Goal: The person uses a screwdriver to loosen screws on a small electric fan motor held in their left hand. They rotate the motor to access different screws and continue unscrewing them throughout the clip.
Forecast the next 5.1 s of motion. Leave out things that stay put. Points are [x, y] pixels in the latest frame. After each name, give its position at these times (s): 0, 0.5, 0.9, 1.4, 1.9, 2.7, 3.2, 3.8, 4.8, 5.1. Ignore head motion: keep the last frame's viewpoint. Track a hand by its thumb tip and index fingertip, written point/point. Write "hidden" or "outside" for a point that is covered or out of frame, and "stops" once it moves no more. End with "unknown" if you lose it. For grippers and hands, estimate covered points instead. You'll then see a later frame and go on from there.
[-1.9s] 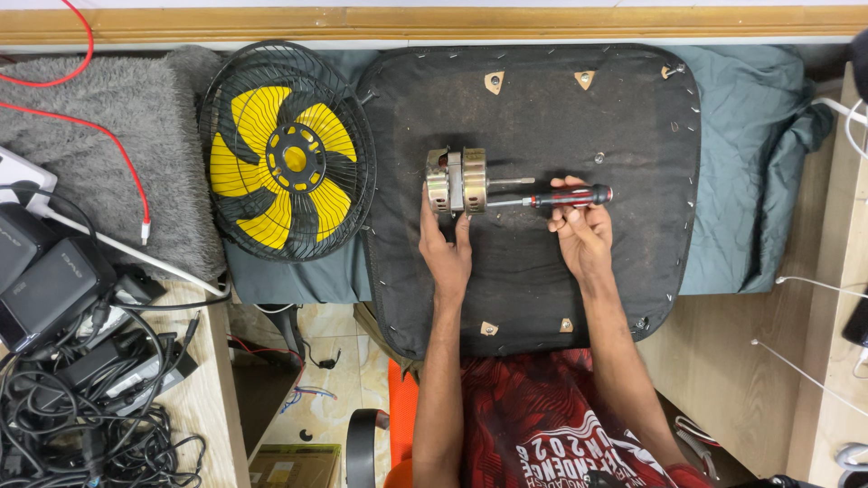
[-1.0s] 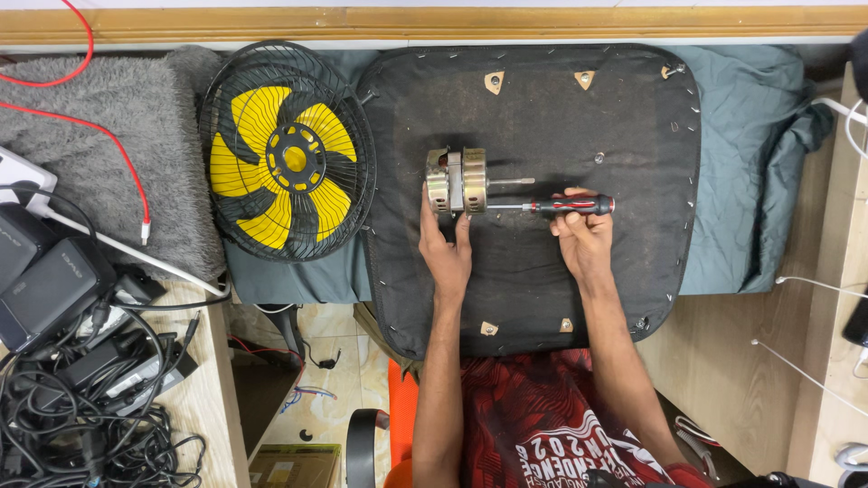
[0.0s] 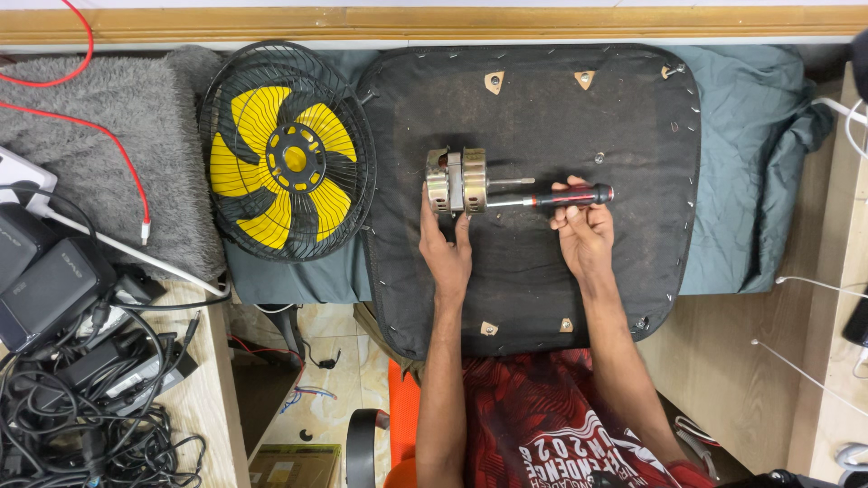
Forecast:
left hand: [465, 214]/[427, 187] [465, 215]/[427, 186] [467, 214]/[428, 187] [468, 214]/[427, 187] [478, 216]/[428, 187] [496, 215]/[423, 187] [490, 215]/[427, 187] [492, 210]/[425, 188] [473, 215]/[428, 189] [468, 214]/[427, 189]

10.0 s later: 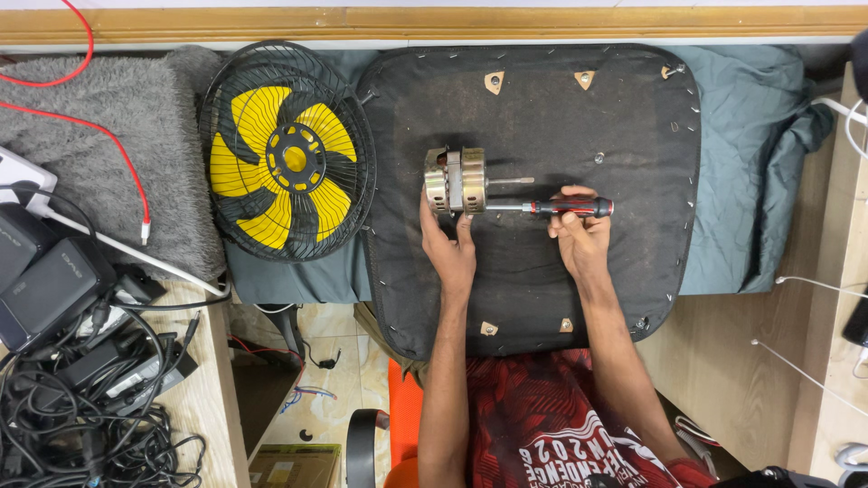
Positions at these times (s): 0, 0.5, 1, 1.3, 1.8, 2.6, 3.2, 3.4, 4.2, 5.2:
small metal electric fan motor: [456, 179] [455, 179] [456, 179] [456, 179] [455, 179] [454, 179] [455, 179] [458, 178] [467, 178] [478, 184]
red and black screwdriver: [556, 206] [556, 197] [556, 206] [557, 199] [555, 197] [571, 217] [565, 202] [562, 203] [563, 206] [573, 203]
right hand: [567, 211]/[567, 190] [573, 212]/[575, 187] [569, 209]/[570, 190] [571, 210]/[573, 185] [578, 204]/[575, 179] [609, 204]/[591, 194] [604, 204]/[588, 187] [602, 205]/[586, 189] [604, 207]/[586, 192] [601, 206]/[590, 185]

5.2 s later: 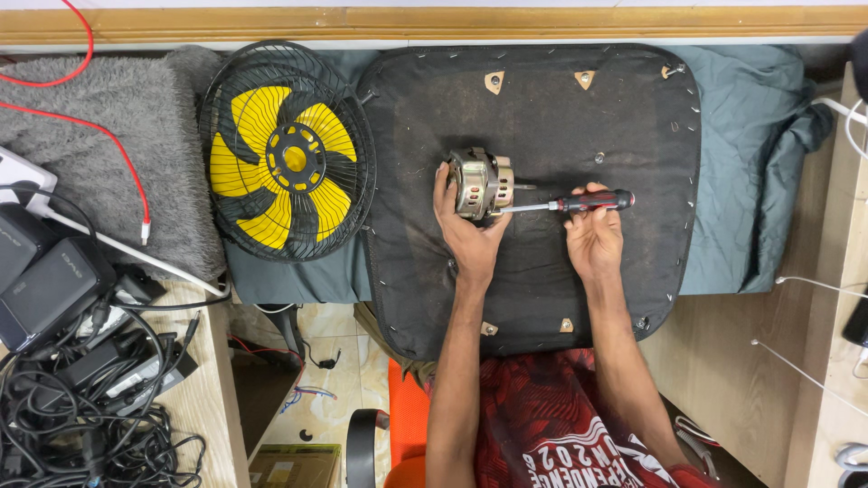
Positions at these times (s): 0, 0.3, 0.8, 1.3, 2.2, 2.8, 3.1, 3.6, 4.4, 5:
red and black screwdriver: [574, 203] [572, 201] [565, 207] [559, 200] [559, 205] [558, 204] [558, 202] [559, 203] [555, 205] [579, 213]
left hand: [512, 199]/[453, 178] [503, 204]/[451, 175] [510, 206]/[438, 182] [494, 201]/[437, 182] stops
right hand: [602, 206]/[592, 186] [592, 200]/[593, 179] [600, 211]/[588, 190] [592, 209]/[585, 184] [586, 215]/[582, 186] [585, 214]/[580, 188] [586, 212]/[578, 187] [579, 211]/[579, 184] [579, 212]/[579, 190] [619, 202]/[599, 191]

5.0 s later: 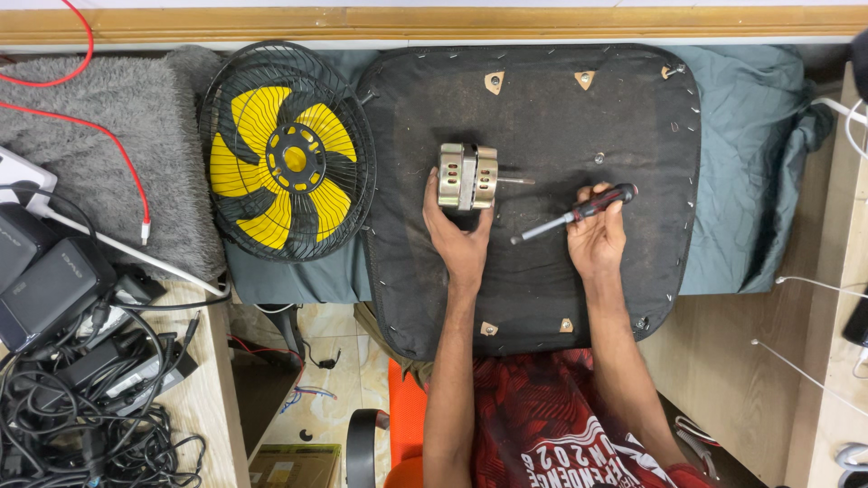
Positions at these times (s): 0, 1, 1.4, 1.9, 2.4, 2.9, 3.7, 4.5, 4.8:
red and black screwdriver: [579, 213] [559, 204] [559, 203] [556, 203] [557, 203] [570, 206] stops
left hand: [489, 199]/[433, 178] [492, 201]/[439, 183] [492, 203]/[434, 180] [496, 206]/[432, 178] [458, 206]/[435, 179] [469, 203]/[442, 183] [466, 205]/[438, 178] stops
right hand: [619, 202]/[599, 191] [582, 210]/[578, 185] [597, 206]/[582, 185] [587, 212]/[579, 188] [597, 214]/[581, 182] [607, 212]/[604, 186] [591, 206]/[593, 190] stops

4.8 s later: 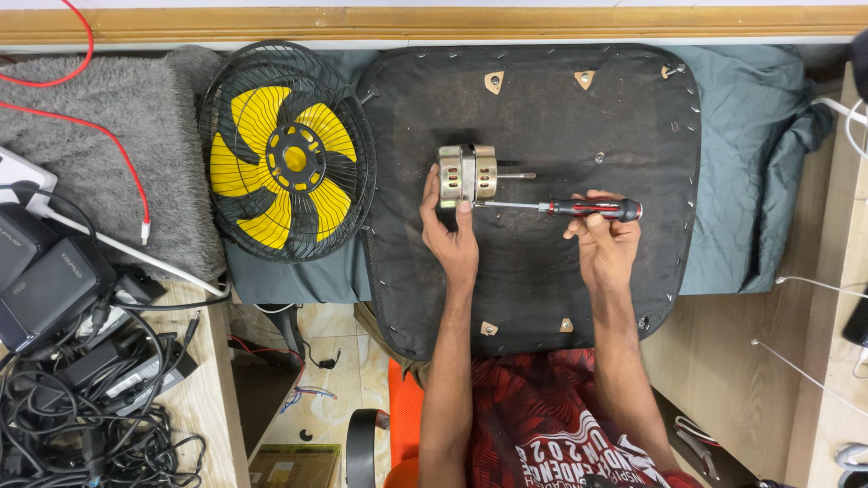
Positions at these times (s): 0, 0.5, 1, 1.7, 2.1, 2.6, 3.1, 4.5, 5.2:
red and black screwdriver: [567, 207] [566, 210] [564, 207] [567, 204] [568, 206] [752, 208] [601, 207] [567, 202] [568, 198]
left hand: [462, 201]/[442, 182] [451, 205]/[442, 182] [486, 208]/[437, 180] [487, 208]/[440, 182] [489, 208]/[442, 182] [485, 207]/[440, 182] [479, 205]/[440, 182] [470, 204]/[440, 179] [480, 206]/[442, 181]
right hand: [590, 210]/[593, 189] [593, 217]/[595, 193] [598, 212]/[597, 198] [599, 207]/[596, 190] [604, 207]/[598, 189] [712, 213]/[694, 197] [660, 204]/[632, 195] [616, 202]/[597, 190] [591, 193]/[593, 181]

